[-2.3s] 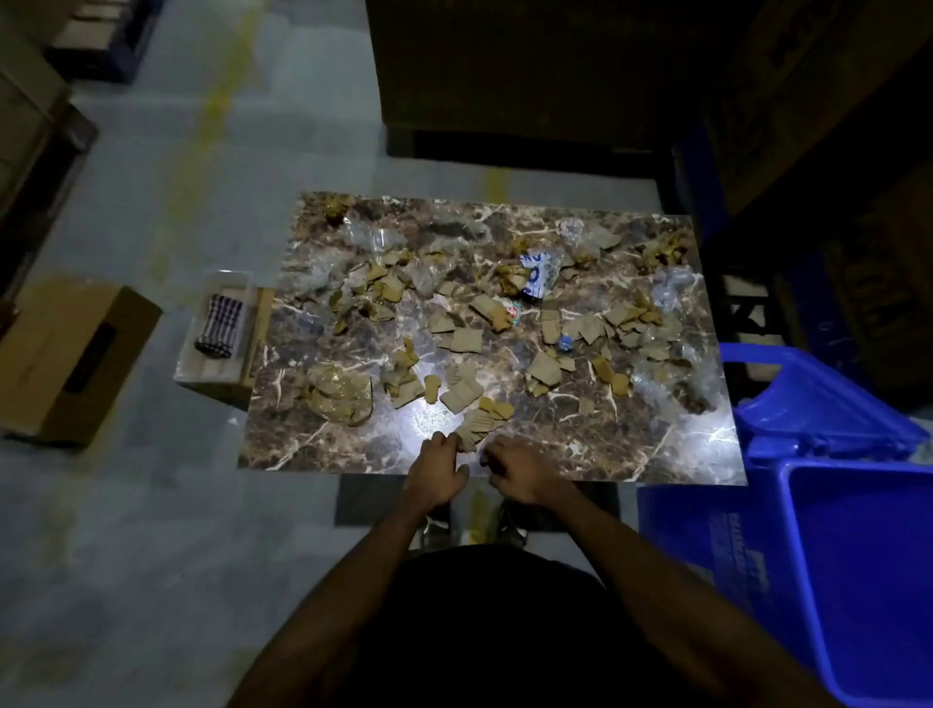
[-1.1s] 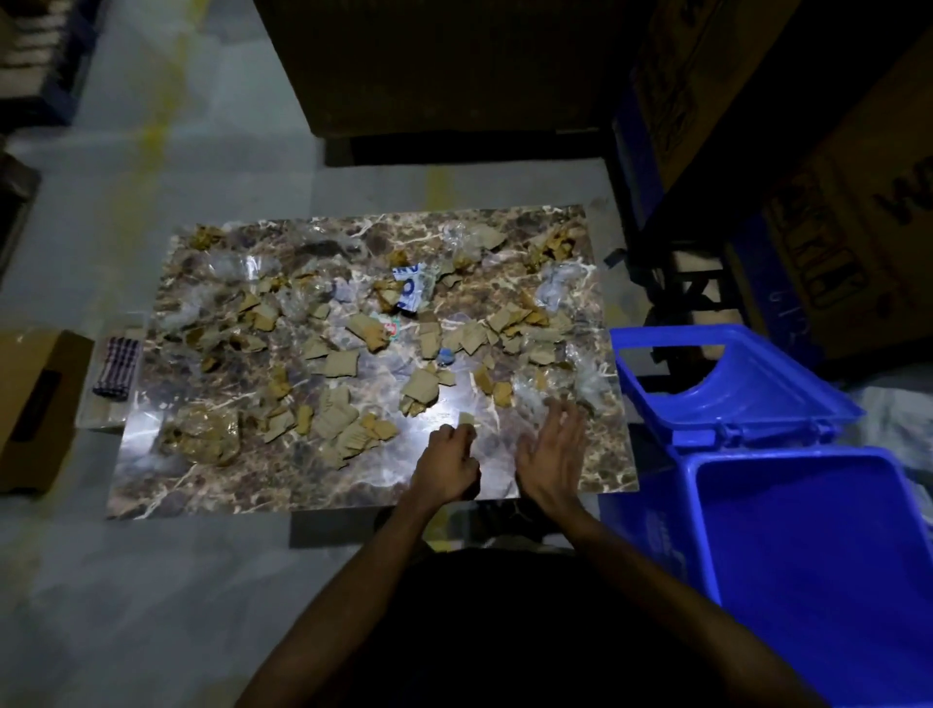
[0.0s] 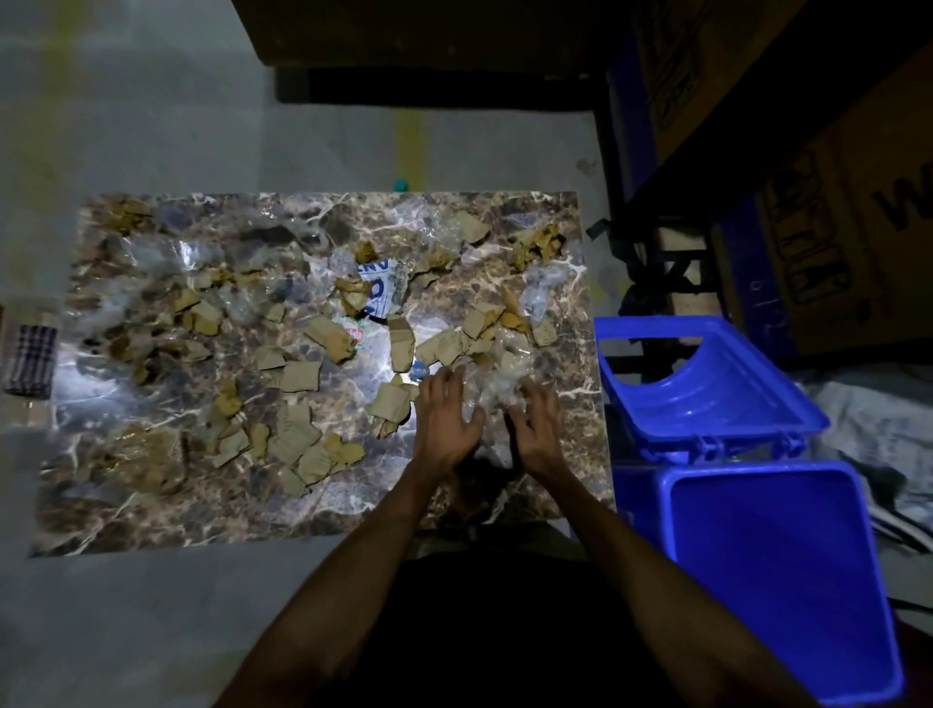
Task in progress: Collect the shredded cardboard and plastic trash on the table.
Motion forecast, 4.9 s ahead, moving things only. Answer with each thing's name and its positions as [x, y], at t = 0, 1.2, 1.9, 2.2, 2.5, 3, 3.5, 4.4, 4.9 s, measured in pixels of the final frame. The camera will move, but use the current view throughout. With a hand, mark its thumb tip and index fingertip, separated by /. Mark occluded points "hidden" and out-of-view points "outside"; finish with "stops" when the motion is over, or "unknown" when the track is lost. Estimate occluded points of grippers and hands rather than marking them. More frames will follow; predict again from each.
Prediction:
shredded cardboard and plastic scraps: [328, 343] [314, 347] [313, 351] [318, 352] [318, 352] [317, 352] [330, 356] [314, 336] [317, 325]
wad of clear plastic with cardboard bits: [496, 391] [486, 417] [486, 417] [486, 417] [486, 417] [486, 417] [486, 417] [459, 402] [452, 395]
left hand: [481, 409]/[459, 373] [500, 325]/[467, 306] [481, 313]/[457, 290] [472, 304]/[448, 280] [459, 302]/[438, 275] [419, 301]/[402, 281] [409, 324]/[394, 300] [417, 498]/[398, 477] [397, 505]/[381, 480]
right hand: [511, 402]/[523, 382] [516, 328]/[507, 312] [506, 284]/[497, 284] [510, 259]/[516, 249] [490, 267]/[485, 264] [454, 262]/[452, 263] [454, 274]/[462, 262] [502, 446]/[512, 435] [461, 470]/[455, 471]

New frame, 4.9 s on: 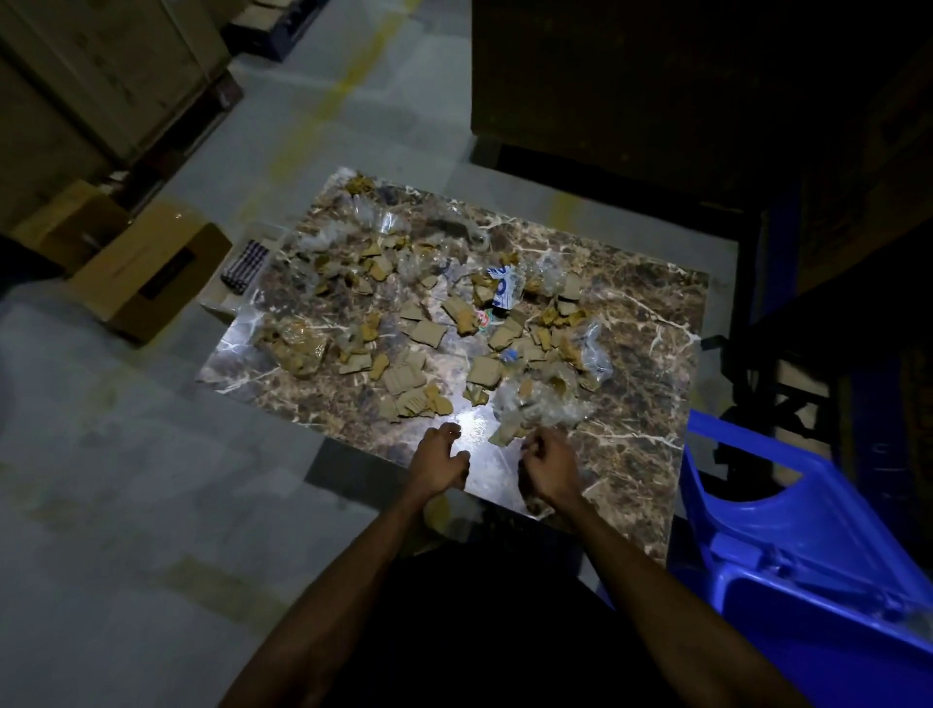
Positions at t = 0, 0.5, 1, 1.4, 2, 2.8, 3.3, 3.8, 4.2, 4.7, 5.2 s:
shredded cardboard and plastic scraps: [445, 314] [428, 310] [429, 313] [436, 311] [441, 309] [389, 291] [418, 301] [406, 297] [379, 280] [377, 275] [423, 293]
left hand: [468, 457]/[459, 436] [392, 435]/[392, 426] [370, 440]/[369, 427] [352, 433]/[345, 418] [321, 418]/[309, 397] [270, 395]/[270, 378] [246, 396]/[241, 371] [231, 363]/[241, 323] [234, 354]/[249, 300] [239, 350]/[254, 275] [234, 330]/[254, 280]
right hand: [531, 454]/[525, 453] [481, 428]/[476, 426] [442, 410]/[440, 405] [403, 406]/[408, 397] [411, 389]/[411, 376] [291, 392]/[284, 388] [311, 371]/[317, 365] [310, 350]/[311, 343] [243, 337]/[255, 329] [250, 313]/[253, 305] [319, 305]/[335, 297]

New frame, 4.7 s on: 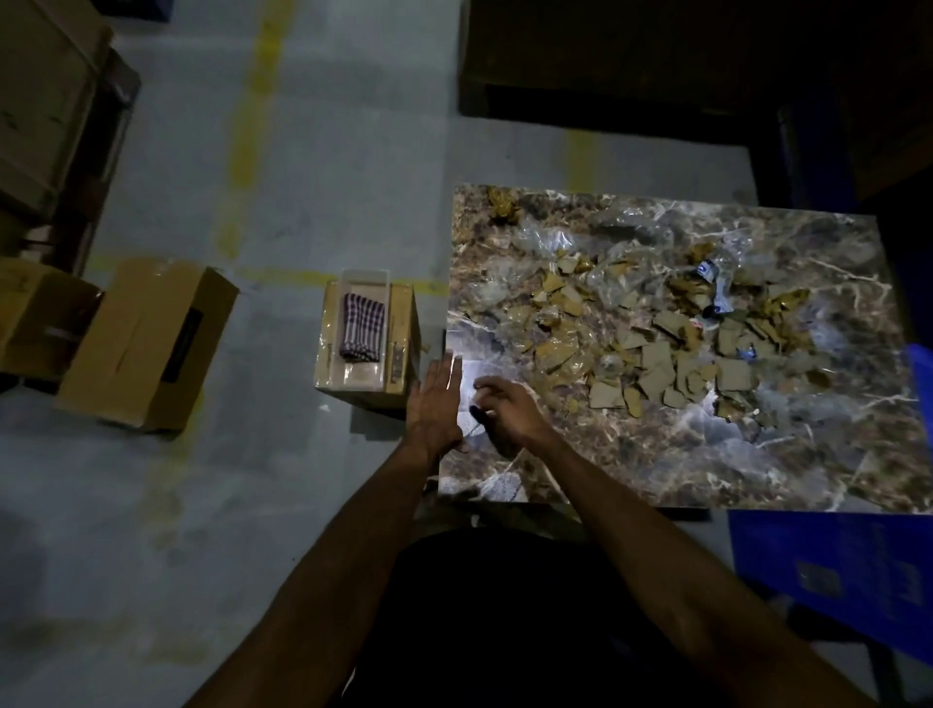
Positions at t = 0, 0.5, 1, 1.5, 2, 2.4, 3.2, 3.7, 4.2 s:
shredded cardboard and plastic scraps: [653, 328] [663, 324] [664, 322] [658, 315] [657, 312] [656, 306] [653, 303] [657, 300] [659, 291]
left hand: [469, 446]/[452, 354] [468, 428]/[461, 362] [465, 397]/[461, 314] [461, 383]/[467, 306] [461, 374]/[453, 292] [455, 357]/[459, 276] [472, 351]/[460, 276] [459, 327]/[460, 256] [472, 288]/[465, 236]
right hand: [482, 404]/[476, 393] [531, 366]/[538, 350] [519, 350]/[523, 333] [491, 337]/[493, 322] [479, 312]/[478, 303] [467, 307]/[464, 302] [484, 299]/[496, 272] [480, 274]/[487, 251] [473, 225]/[476, 196]

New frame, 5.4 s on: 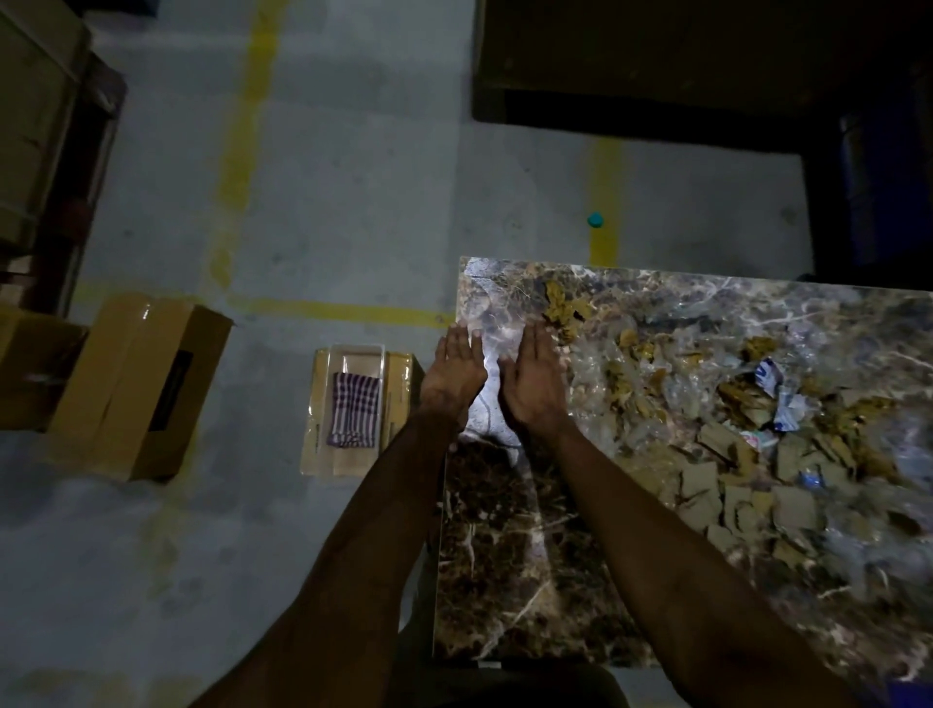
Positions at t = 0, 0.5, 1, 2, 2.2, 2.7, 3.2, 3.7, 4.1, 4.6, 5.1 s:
shredded cardboard and plastic scraps: hidden hidden [750, 431] [739, 438] [740, 441] [735, 454] [722, 460] [742, 464] [762, 476] [768, 473] [754, 467]

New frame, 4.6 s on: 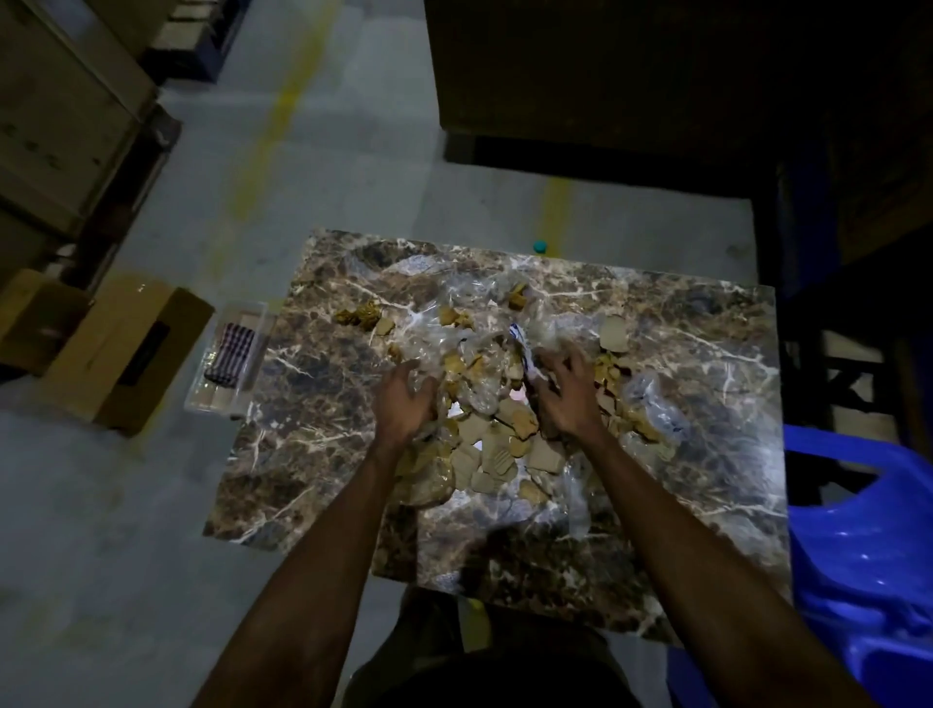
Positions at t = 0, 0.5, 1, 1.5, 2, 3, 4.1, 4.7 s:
wad of clear plastic with cardboard bits: [634, 467] [634, 467] [634, 467] [634, 467] [634, 467] [631, 490] [567, 486] [566, 502]
left hand: [433, 374]/[420, 368] [435, 359]/[417, 341] [380, 309]/[367, 298] [407, 328]/[397, 319] [386, 391]/[371, 391] [390, 454]/[365, 451] [400, 498]/[394, 500] [560, 524]/[530, 512]
right hand: [534, 372]/[538, 353] [528, 349]/[541, 329] [482, 292]/[491, 280] [435, 320]/[454, 315] [505, 374]/[533, 358] [528, 457]/[539, 430] [597, 507]/[606, 477] [679, 492]/[681, 482]

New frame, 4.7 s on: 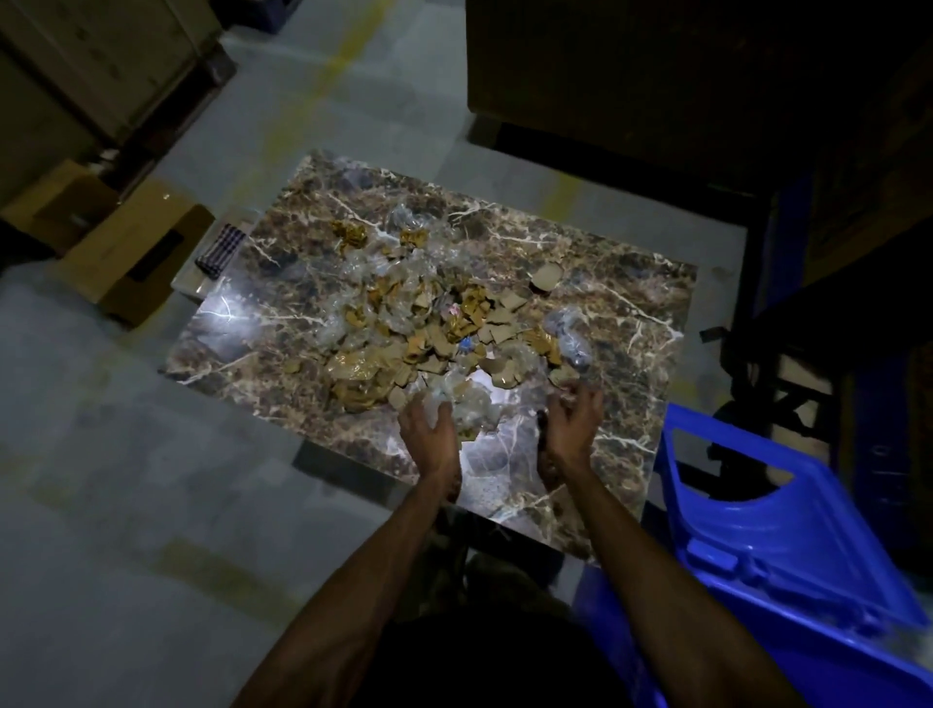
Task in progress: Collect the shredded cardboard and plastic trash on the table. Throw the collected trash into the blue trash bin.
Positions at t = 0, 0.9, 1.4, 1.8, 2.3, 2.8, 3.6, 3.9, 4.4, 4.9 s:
shredded cardboard and plastic scraps: [430, 328] [416, 314] stops
wad of clear plastic with cardboard bits: [466, 404] [491, 386] [469, 346] [458, 315] [454, 323] [489, 369] [671, 607] outside outside outside
left hand: [446, 404]/[428, 397] [479, 381]/[477, 368] [451, 339]/[449, 327] [436, 314]/[439, 292] [426, 318]/[433, 296] [468, 356]/[476, 336] [653, 614]/[666, 587] outside/[769, 697] outside outside
right hand: [552, 396]/[557, 391] [500, 372]/[497, 361] [478, 337]/[488, 325] [458, 313]/[475, 299] [446, 327]/[480, 320] [479, 369]/[513, 361] [665, 630]/[693, 624] outside outside outside

